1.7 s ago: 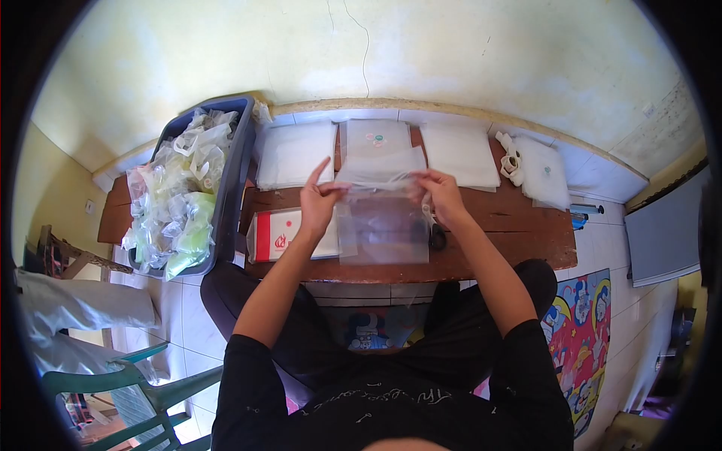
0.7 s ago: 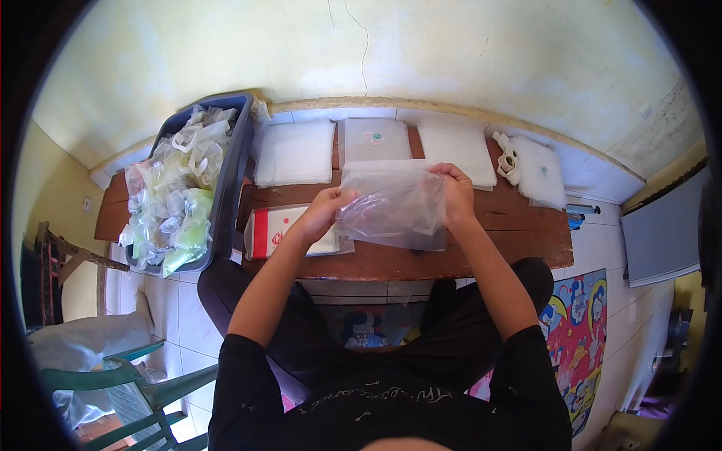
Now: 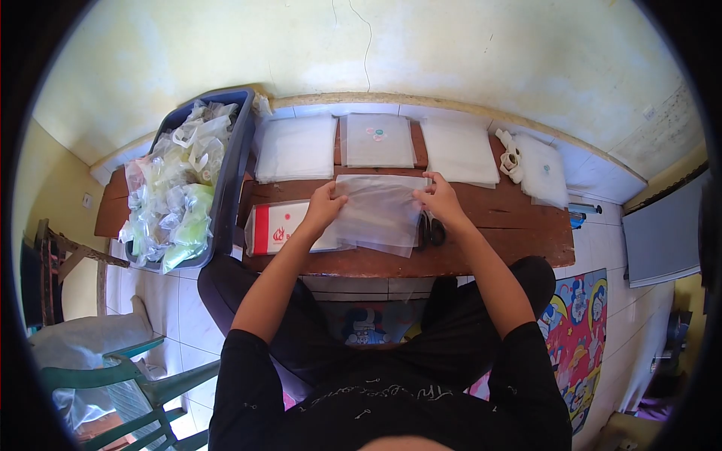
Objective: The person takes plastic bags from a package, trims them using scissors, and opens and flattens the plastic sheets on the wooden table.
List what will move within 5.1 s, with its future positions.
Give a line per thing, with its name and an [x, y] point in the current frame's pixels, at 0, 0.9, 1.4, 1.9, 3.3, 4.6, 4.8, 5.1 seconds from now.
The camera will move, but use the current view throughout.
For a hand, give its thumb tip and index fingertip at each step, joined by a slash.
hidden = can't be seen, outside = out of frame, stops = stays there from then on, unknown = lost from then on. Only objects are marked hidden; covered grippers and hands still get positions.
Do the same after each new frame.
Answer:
clear plastic sheet: [378, 212] [377, 215] [376, 216] [367, 258] [380, 207] [385, 209] stops
left hand: [347, 198]/[348, 192] [342, 208]/[339, 194] [345, 204]/[348, 188] [354, 238]/[375, 228] [346, 205]/[339, 181] [361, 213]/[365, 193] [366, 224]/[374, 207] [366, 224]/[374, 206]
right hand: [417, 194]/[424, 175] [418, 207]/[423, 186] [405, 201]/[410, 185] [378, 234]/[372, 207] [393, 174]/[387, 163] [385, 176]/[378, 168] [389, 174]/[384, 163] [429, 182]/[430, 173]

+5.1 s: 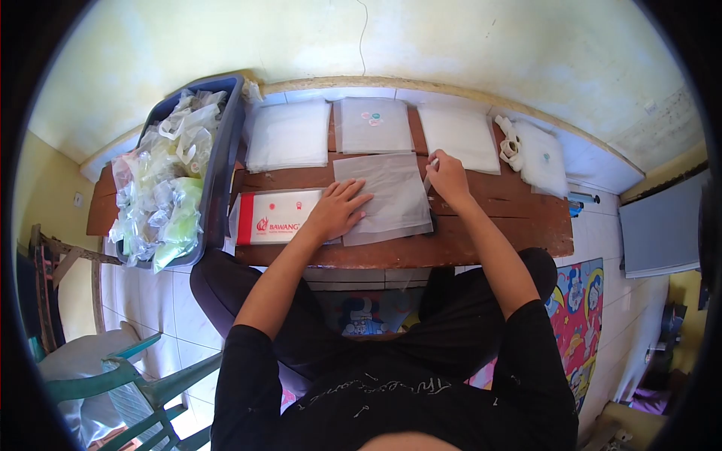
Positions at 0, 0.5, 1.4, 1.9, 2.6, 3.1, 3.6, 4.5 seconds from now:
black-handled scissors: [430, 189] [431, 202] [441, 218] [463, 220] [464, 160] [441, 151] [383, 142] [379, 145]
left hand: [363, 213]/[371, 194] [393, 217]/[397, 195] [395, 220]/[399, 203] [395, 224]/[401, 206] [412, 218]/[416, 200] stops
right hand: [427, 169]/[429, 160] [431, 218]/[432, 209] [445, 239]/[450, 220] [470, 228]/[471, 214] [474, 170]/[467, 157] [449, 167]/[445, 154] [393, 153]/[391, 142] [388, 154]/[384, 149]

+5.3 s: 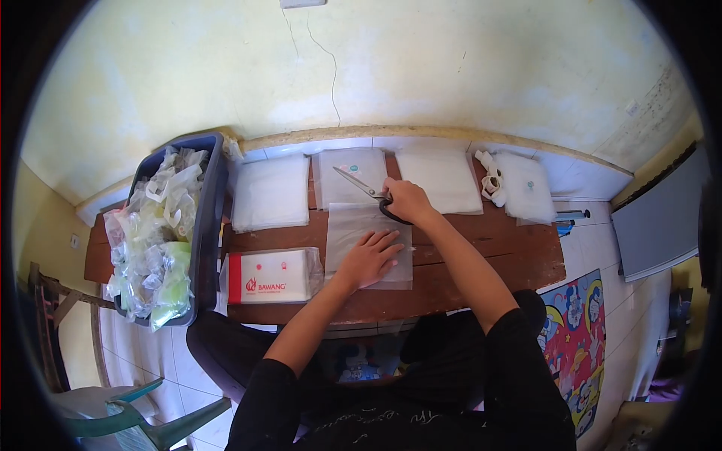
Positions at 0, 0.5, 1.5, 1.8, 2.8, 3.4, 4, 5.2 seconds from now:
black-handled scissors: [376, 194] [444, 217] [451, 217] [438, 210] [427, 205] [432, 203] stops
right hand: [390, 202]/[389, 192] [457, 226]/[456, 212] [468, 227]/[464, 211] [454, 218]/[449, 203] [444, 211]/[439, 198] [450, 203]/[444, 196] stops

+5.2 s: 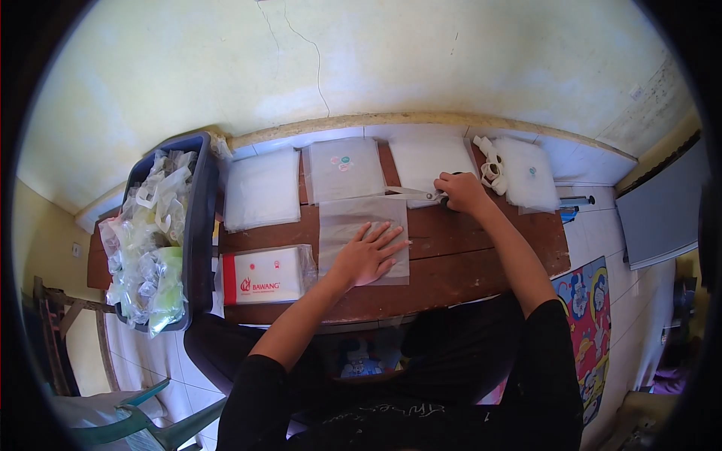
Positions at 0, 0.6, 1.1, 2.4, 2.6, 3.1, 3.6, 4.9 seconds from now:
black-handled scissors: [430, 196] [422, 197] [415, 194] [426, 197] [424, 196] [415, 194] [396, 194] [347, 181]
right hand: [449, 195]/[443, 189] [445, 194]/[438, 189] [437, 198]/[427, 185] [442, 197]/[442, 189] [441, 195]/[439, 187] [439, 190]/[434, 186] [420, 185]/[415, 182] [375, 175]/[370, 174]

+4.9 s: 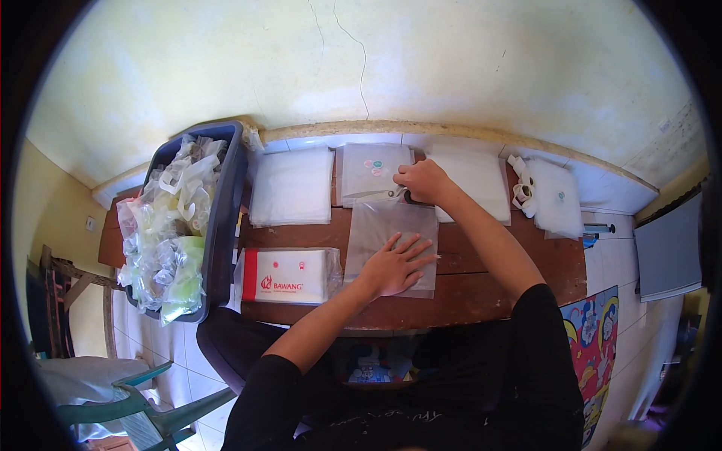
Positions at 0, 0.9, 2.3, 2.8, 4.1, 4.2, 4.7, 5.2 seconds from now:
clear plastic sheet: [391, 247] [392, 250] [391, 251] [395, 248] [294, 186] stops
black-handled scissors: [394, 194] [439, 228] [468, 247] stops
left hand: [421, 273]/[434, 254] [416, 278]/[419, 268] [355, 275]/[355, 247] [358, 240]/[349, 229] [260, 197]/[251, 181] [260, 199]/[253, 185] [257, 197]/[255, 188] [257, 193]/[254, 187]
right hand: [411, 185]/[406, 184] [451, 241]/[454, 229] [423, 255]/[435, 232] [428, 242]/[431, 219] [328, 174]/[327, 167] [325, 177]/[325, 169] [323, 180]/[322, 167] [321, 182]/[319, 170]

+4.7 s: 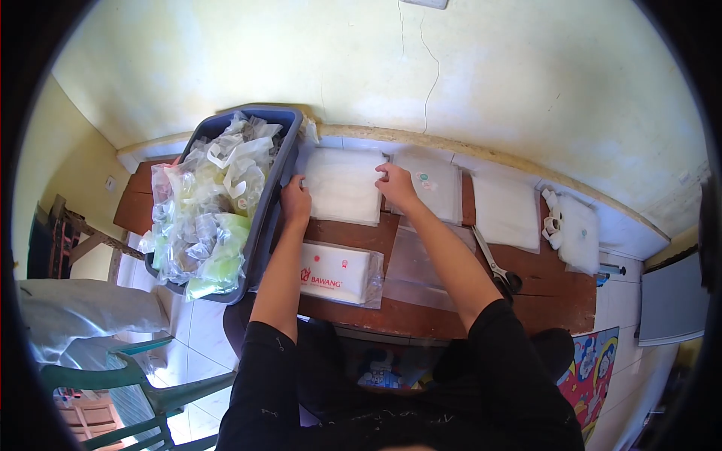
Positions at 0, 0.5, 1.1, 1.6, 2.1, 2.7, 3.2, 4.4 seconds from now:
clear plastic sheet: [424, 265] [424, 265] [424, 265] [430, 258] [440, 268] [505, 222] [505, 208] [511, 211]
left hand: [305, 188]/[304, 178] [307, 184]/[305, 178] [387, 233]/[389, 222] [416, 296]/[424, 282] [437, 291]/[435, 282] [478, 218]/[477, 206] [491, 215]/[477, 182] [490, 219]/[489, 209]
right hand: [377, 183]/[377, 171] [375, 185]/[374, 173] [444, 263]/[442, 249] [457, 279]/[469, 264] [471, 264]/[475, 247] [536, 229]/[543, 204] [527, 225]/[537, 216] [537, 231]/[536, 229]

